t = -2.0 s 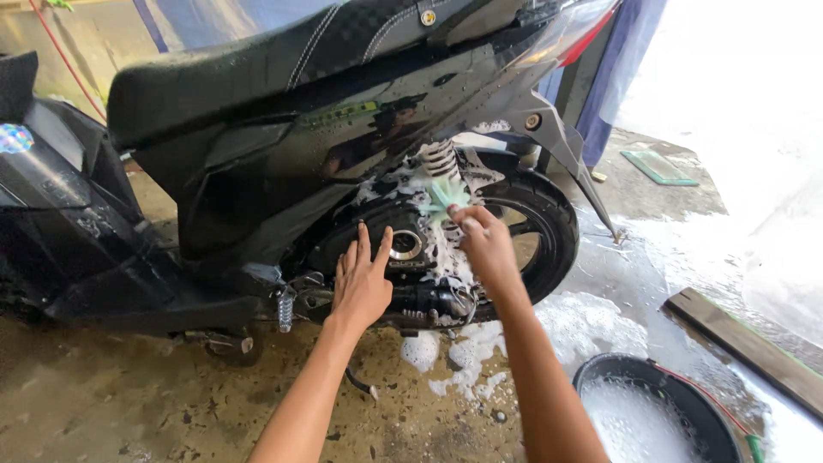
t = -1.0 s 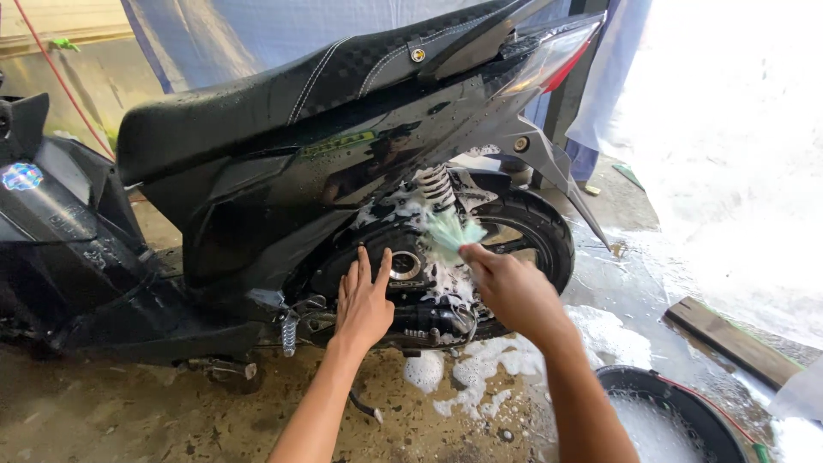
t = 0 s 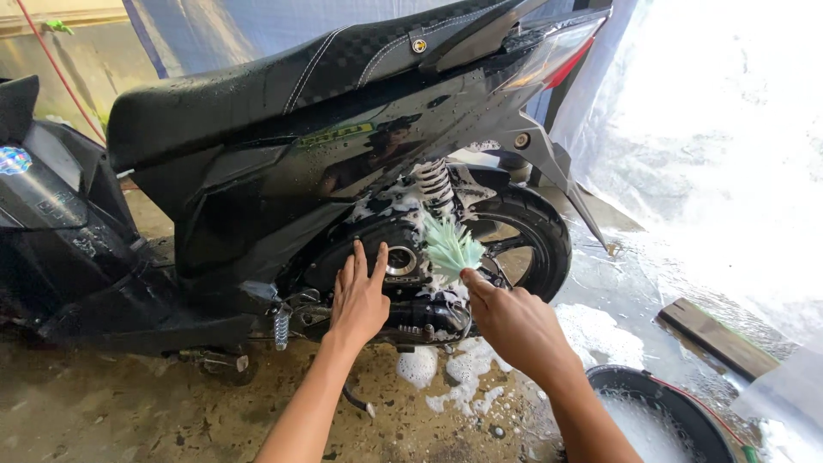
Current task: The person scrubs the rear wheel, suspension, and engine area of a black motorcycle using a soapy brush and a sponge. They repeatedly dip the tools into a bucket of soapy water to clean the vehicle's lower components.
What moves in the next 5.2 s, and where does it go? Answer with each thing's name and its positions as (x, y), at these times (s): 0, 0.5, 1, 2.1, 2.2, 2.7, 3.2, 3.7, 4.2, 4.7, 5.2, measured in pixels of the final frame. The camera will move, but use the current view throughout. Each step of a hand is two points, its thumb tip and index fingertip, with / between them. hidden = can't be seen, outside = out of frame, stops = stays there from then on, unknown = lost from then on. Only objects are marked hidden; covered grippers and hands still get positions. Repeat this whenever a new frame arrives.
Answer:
green bristle brush with red handle: (457, 256) (441, 241) (496, 269) (362, 212) (370, 203) (339, 229) (380, 208) (350, 222) (407, 189) (387, 205) (392, 198)
left hand: (377, 294)/(383, 245) (379, 296)/(382, 246) (392, 293)/(390, 242) (271, 270)/(251, 224) (272, 274)/(250, 225) (263, 279)/(262, 220) (290, 286)/(283, 232) (296, 289)/(281, 232) (293, 294)/(280, 235) stops
right hand: (474, 297)/(458, 277) (450, 275)/(444, 254) (550, 325)/(521, 288) (362, 221)/(348, 223) (368, 214)/(361, 209) (326, 251)/(320, 248) (377, 227)/(368, 219) (347, 239)/(335, 241) (405, 207)/(402, 194) (397, 207)/(397, 216) (388, 207)/(382, 219)

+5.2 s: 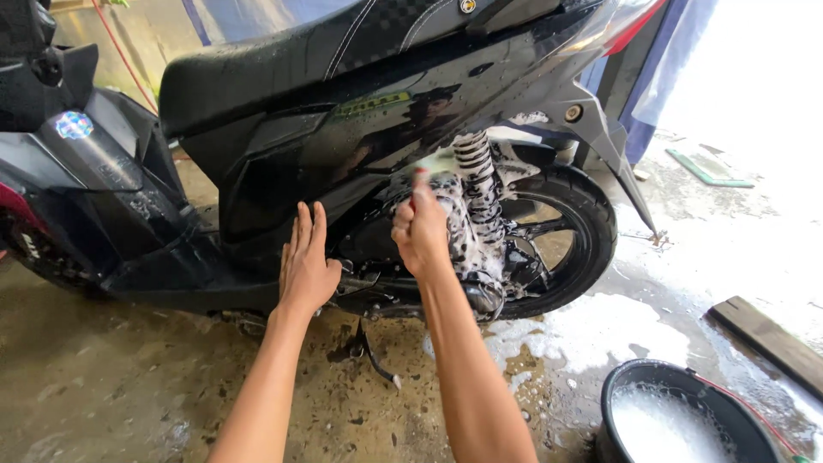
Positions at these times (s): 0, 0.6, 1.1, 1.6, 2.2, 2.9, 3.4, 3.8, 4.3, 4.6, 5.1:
green bristle brush with red handle: (428, 168) (432, 168) (437, 163) (428, 172) (420, 172) (393, 187) (394, 191) (416, 184) (419, 182) (397, 191) (405, 181)
right hand: (425, 177)/(417, 190) (414, 193)/(414, 171) (421, 195)/(430, 171) (426, 189)/(423, 173) (421, 184)/(417, 193) (383, 205)/(375, 196) (376, 213)/(371, 207) (409, 208)/(410, 195) (413, 198)/(405, 192) (387, 212)/(380, 208) (407, 197)/(399, 187)

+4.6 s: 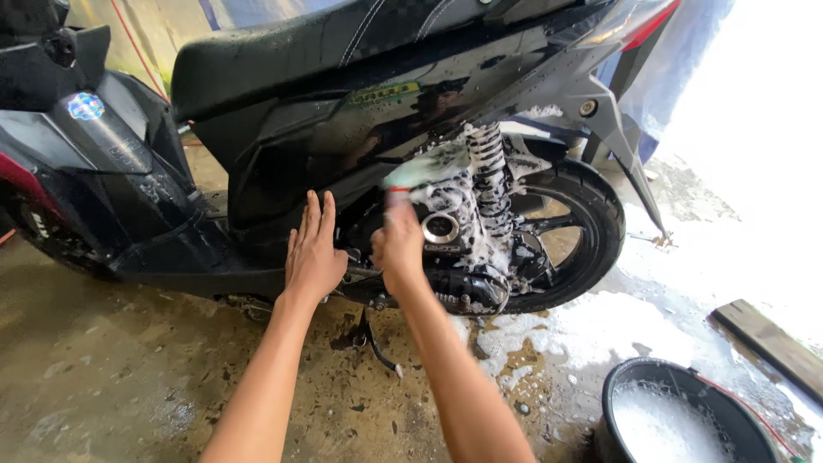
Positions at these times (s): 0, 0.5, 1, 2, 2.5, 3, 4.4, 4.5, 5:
green bristle brush with red handle: (411, 177) (421, 168) (440, 160) (442, 170) (420, 175) (439, 160) (524, 356) (471, 375) (431, 399)
left hand: (334, 252)/(327, 193) (332, 252)/(326, 194) (333, 250)/(327, 191) (336, 252)/(329, 194) (337, 253)/(331, 197) (336, 251)/(332, 196) (446, 261)/(457, 213) (466, 276)/(480, 231) (505, 327)/(518, 300)
right hand: (401, 199)/(393, 194) (422, 185)/(414, 173) (429, 190)/(433, 169) (434, 204)/(445, 178) (428, 186)/(434, 178) (444, 177)/(449, 177) (579, 299)/(580, 309) (532, 333)/(522, 342) (536, 364)/(534, 356)

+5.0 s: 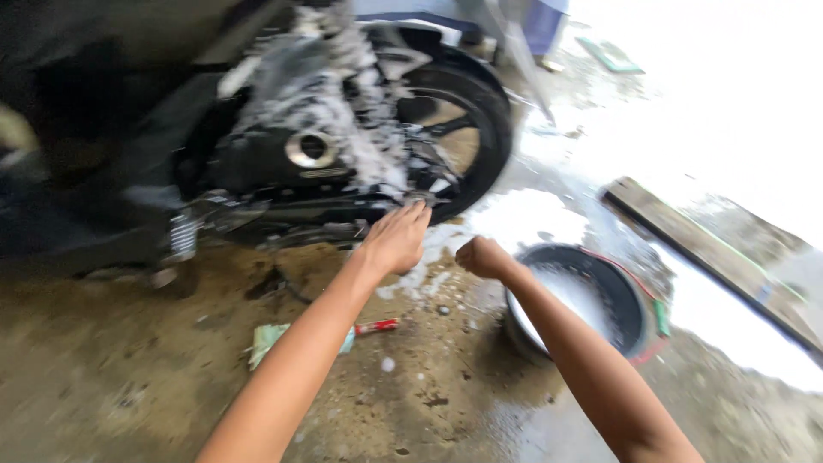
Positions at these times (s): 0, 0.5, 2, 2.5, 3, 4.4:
left hand: (413, 237)/(426, 207) (489, 291)/(502, 262) (448, 330)/(475, 280) (471, 323)/(466, 282) (475, 327)/(471, 281) (486, 249)/(482, 257)
right hand: (457, 266)/(456, 259) (534, 318)/(532, 306) (518, 298)/(520, 290) (497, 279)/(508, 276) (509, 257)/(511, 262) (498, 292)/(504, 284)

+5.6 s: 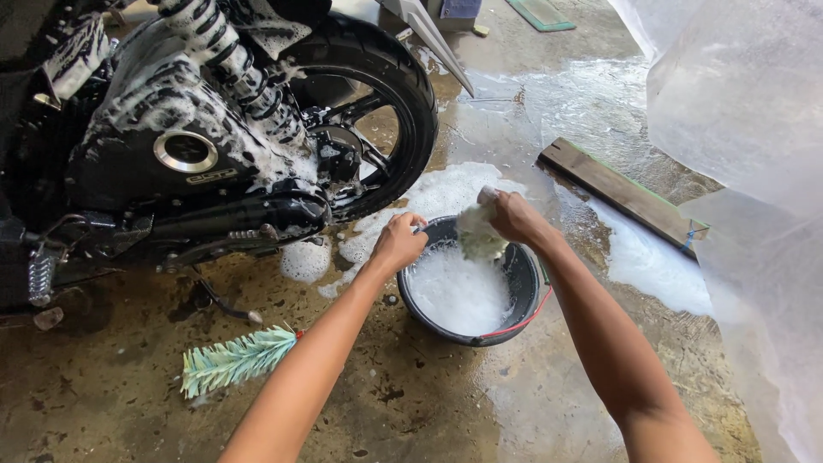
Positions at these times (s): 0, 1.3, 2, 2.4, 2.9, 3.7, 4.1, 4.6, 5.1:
soapy light green sponge cloth: (480, 230) (480, 203) (388, 176) (271, 202) (201, 214) (295, 199) (213, 215) (274, 202) (206, 216)
left hand: (421, 238)/(427, 229) (417, 235)/(421, 227) (300, 197)/(305, 179) (165, 247)/(154, 227) (154, 269)/(134, 244) (184, 250)/(150, 231) (173, 249)/(138, 226) (190, 248)/(156, 226) (174, 254)/(137, 244)
right hand: (481, 217)/(484, 214) (506, 176)/(507, 178) (375, 158)/(378, 164) (316, 233)/(289, 218) (220, 235)/(228, 233) (321, 209)/(328, 211) (234, 240)/(241, 236) (291, 208)/(294, 209) (232, 236)/(242, 233)

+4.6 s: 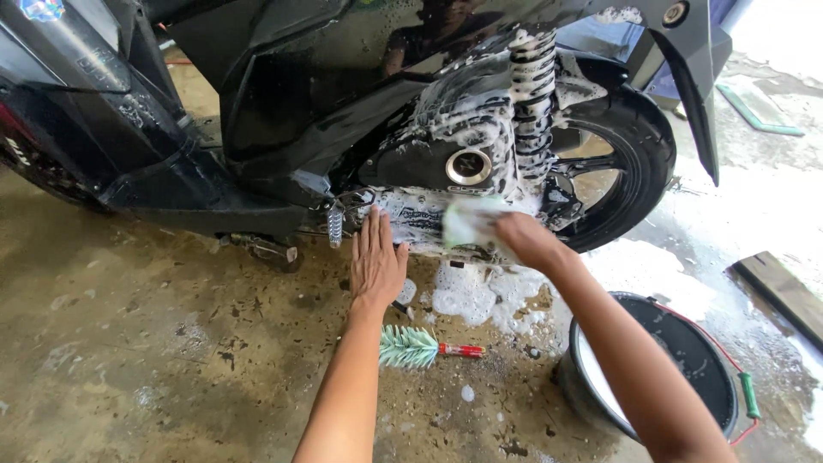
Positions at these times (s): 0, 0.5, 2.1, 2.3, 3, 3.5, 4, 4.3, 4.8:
soapy light green sponge cloth: (476, 223) (418, 216) (486, 222) (481, 224) (442, 215) (443, 224) (422, 219) (394, 207) (491, 221)
left hand: (405, 239)/(383, 212) (389, 239)/(363, 221) (456, 248)/(452, 232) (448, 251)/(448, 235) (387, 255)/(378, 229) (388, 254)/(373, 229) (385, 266)/(373, 230) stops
right hand: (491, 233)/(490, 234) (433, 239)/(439, 239) (630, 206)/(623, 208) (615, 242)/(619, 229) (441, 248)/(446, 241) (456, 243)/(445, 226) (419, 244)/(427, 242) (407, 231)/(414, 234) (512, 232)/(509, 235)

